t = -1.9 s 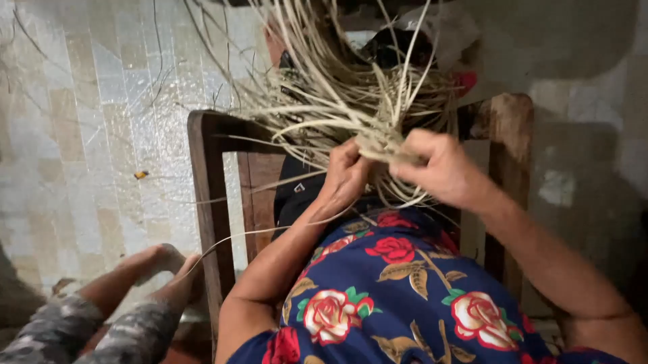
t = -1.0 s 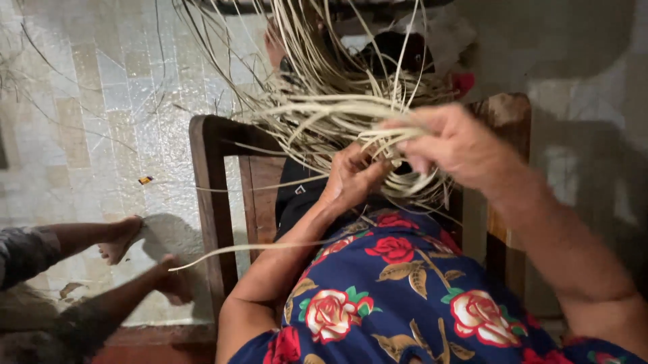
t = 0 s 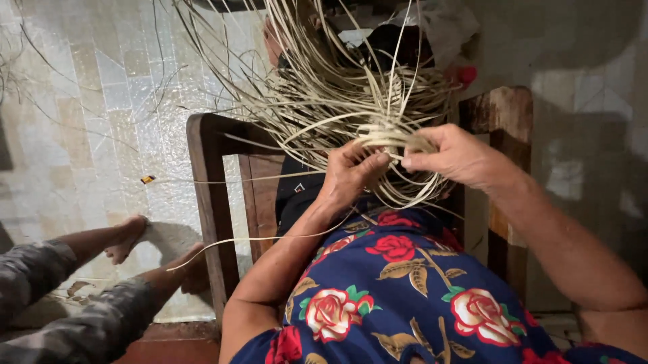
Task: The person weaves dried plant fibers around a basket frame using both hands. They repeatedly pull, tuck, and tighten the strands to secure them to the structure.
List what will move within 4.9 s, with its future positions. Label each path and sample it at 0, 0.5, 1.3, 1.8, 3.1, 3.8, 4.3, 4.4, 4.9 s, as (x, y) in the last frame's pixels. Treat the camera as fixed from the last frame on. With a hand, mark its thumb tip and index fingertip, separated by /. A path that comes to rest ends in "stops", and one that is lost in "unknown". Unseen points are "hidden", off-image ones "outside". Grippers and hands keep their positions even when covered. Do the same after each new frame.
partly woven basket of dried plant fibers: (381, 129) (378, 125) (379, 124) (379, 118) (381, 114) (377, 134) (373, 139) (373, 137) (379, 126)
left hand: (391, 158)/(386, 157) (388, 157)/(383, 166) (385, 149)/(377, 156) (382, 136)/(385, 150) (382, 139)/(376, 145) (350, 113)/(349, 109) (222, 4)/(196, 14) (238, 37)/(170, 33) (373, 131)/(374, 126)
right hand: (406, 161)/(403, 157) (397, 149)/(403, 146) (387, 164)/(392, 149) (485, 176)/(514, 150) (389, 179)/(381, 168) (391, 184)/(403, 190) (383, 183)/(397, 188) (380, 181)/(395, 187) (378, 172)/(395, 180)

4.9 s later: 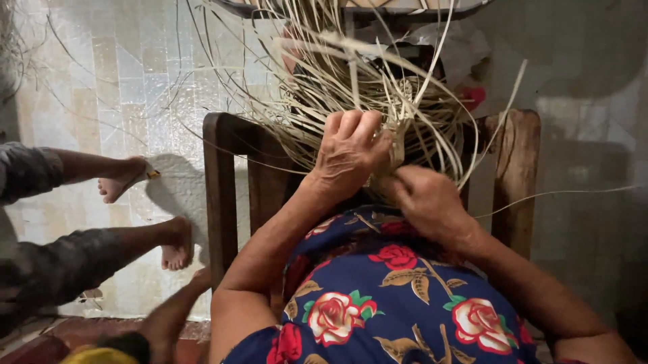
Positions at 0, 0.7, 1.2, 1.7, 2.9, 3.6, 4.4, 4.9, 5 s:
partly woven basket of dried plant fibers: (393, 136) (376, 143) (374, 145) (369, 125) (380, 143) (382, 141) (386, 137) stops
left hand: (387, 140)/(389, 135) (364, 179)/(358, 177) (366, 182)/(364, 184) (361, 179)/(366, 179) (374, 165)/(375, 168) (381, 167)/(381, 167) (374, 163)/(376, 166) (381, 163)/(378, 163) (381, 164)/(379, 162)
right hand: (387, 181)/(404, 190) (383, 164)/(400, 180) (381, 161)/(392, 162) (356, 171)/(361, 168) (377, 202)/(387, 200) (393, 183)/(391, 177) (380, 191)/(383, 187) (399, 168)/(401, 173) (407, 172)/(407, 176)

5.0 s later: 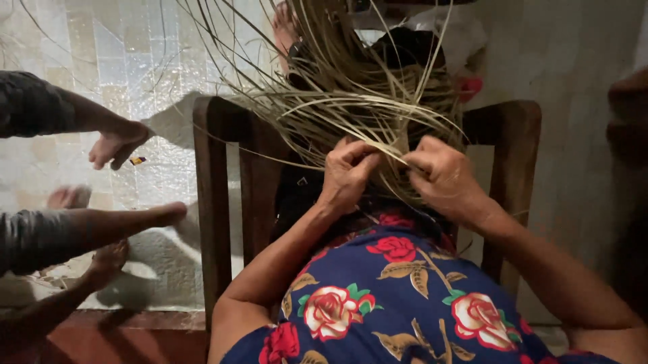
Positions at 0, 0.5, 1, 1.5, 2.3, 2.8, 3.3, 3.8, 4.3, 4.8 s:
left hand: (382, 153)/(381, 151) (388, 152)/(386, 149) (388, 154)/(387, 151) (398, 154)/(392, 154) (393, 152)/(386, 158) (396, 159)/(385, 161) (388, 152)/(386, 154) (394, 150)/(388, 157) (394, 156)/(391, 158) (398, 163)/(391, 167)
right hand: (409, 161)/(409, 166) (401, 159)/(416, 167) (402, 167)/(407, 171) (398, 147)/(386, 131) (413, 163)/(421, 168) (407, 154)/(398, 152) (400, 167)/(403, 160) (412, 177)/(419, 188) (407, 178)/(409, 180) (406, 144)/(395, 129)

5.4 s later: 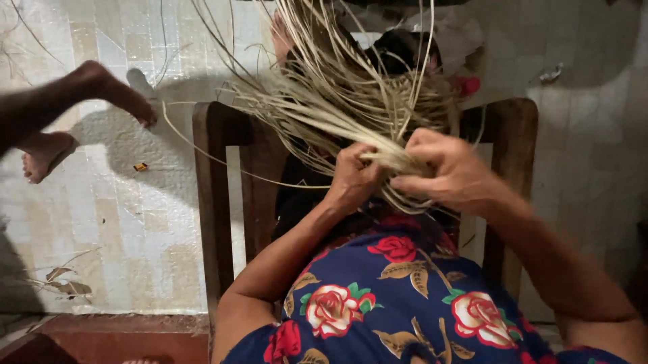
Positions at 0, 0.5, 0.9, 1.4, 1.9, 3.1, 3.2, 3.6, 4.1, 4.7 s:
partly woven basket of dried plant fibers: (385, 127) (388, 127) (385, 123) (383, 121) (394, 116) (384, 138) (380, 136) (381, 115) (374, 98) (383, 99)
left hand: (391, 160)/(389, 158) (397, 157)/(388, 165) (389, 154)/(382, 161) (385, 154)/(384, 156) (381, 144)/(376, 149) (313, 135)/(317, 141) (352, 148)/(353, 151) (385, 144)/(377, 139) (376, 131)/(366, 127) (379, 126)/(373, 130)
right hand: (395, 183)/(407, 175) (408, 167)/(410, 160) (406, 145)/(403, 128) (384, 143)/(394, 140) (399, 228)/(390, 199) (388, 176)/(400, 193) (385, 182)/(404, 195) (367, 169)/(382, 181) (378, 134)/(363, 117) (320, 191)/(322, 188)

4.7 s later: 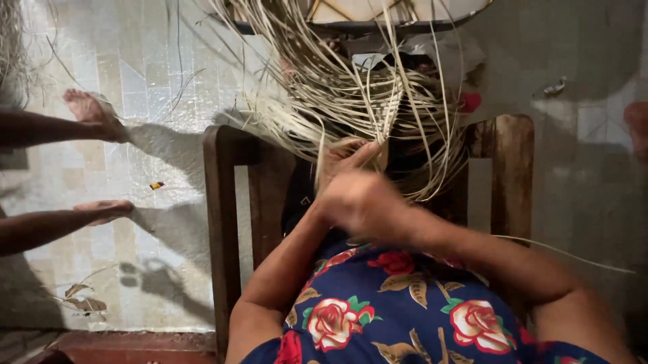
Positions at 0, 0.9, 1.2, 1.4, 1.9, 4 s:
partly woven basket of dried plant fibers: (381, 119) (372, 132) (372, 126) (369, 135) (358, 138) (363, 128)
left hand: (379, 144)/(373, 148) (358, 159)/(341, 157) (363, 167)/(354, 169) (361, 169)/(355, 166) (353, 177)/(345, 174) (364, 161)/(356, 164)
right hand: (322, 207)/(324, 205) (369, 171)/(381, 175) (365, 175)/(374, 178) (378, 172)/(380, 171) (384, 181)/(384, 171) (369, 11)/(402, 26)

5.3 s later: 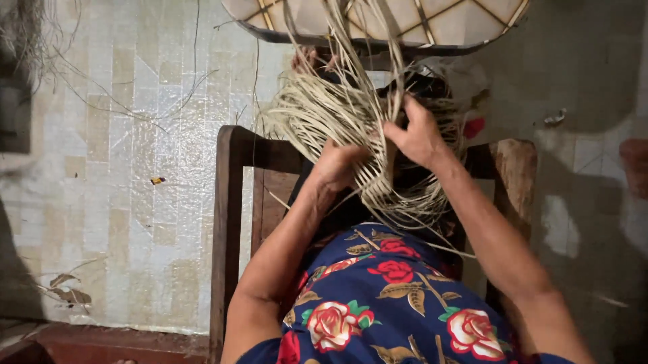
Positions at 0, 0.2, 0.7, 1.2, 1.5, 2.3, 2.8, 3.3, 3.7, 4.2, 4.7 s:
partly woven basket of dried plant fibers: (377, 152) (377, 159) (389, 163) (392, 162) (394, 153) (385, 159) (382, 157) (372, 137) (369, 137) (380, 141) (387, 153)
left hand: (366, 149)/(366, 144) (350, 120)/(345, 127) (377, 3)/outside (343, 109)/(319, 88) (387, 191)/(370, 186) (364, 185)/(360, 173) (366, 185)/(365, 185) (369, 183)/(371, 184) (373, 177)/(371, 177) (377, 179)/(380, 178) (379, 177)/(381, 176)
right hand: (383, 121)/(383, 103) (392, 143)/(400, 117) (395, 145)/(395, 136) (417, 117)/(417, 104) (412, 163)/(428, 149) (384, 185)/(403, 196) (385, 182)/(399, 190) (366, 168)/(368, 166) (364, 164)/(366, 165) (370, 190)/(372, 187) (392, 195)/(392, 191)

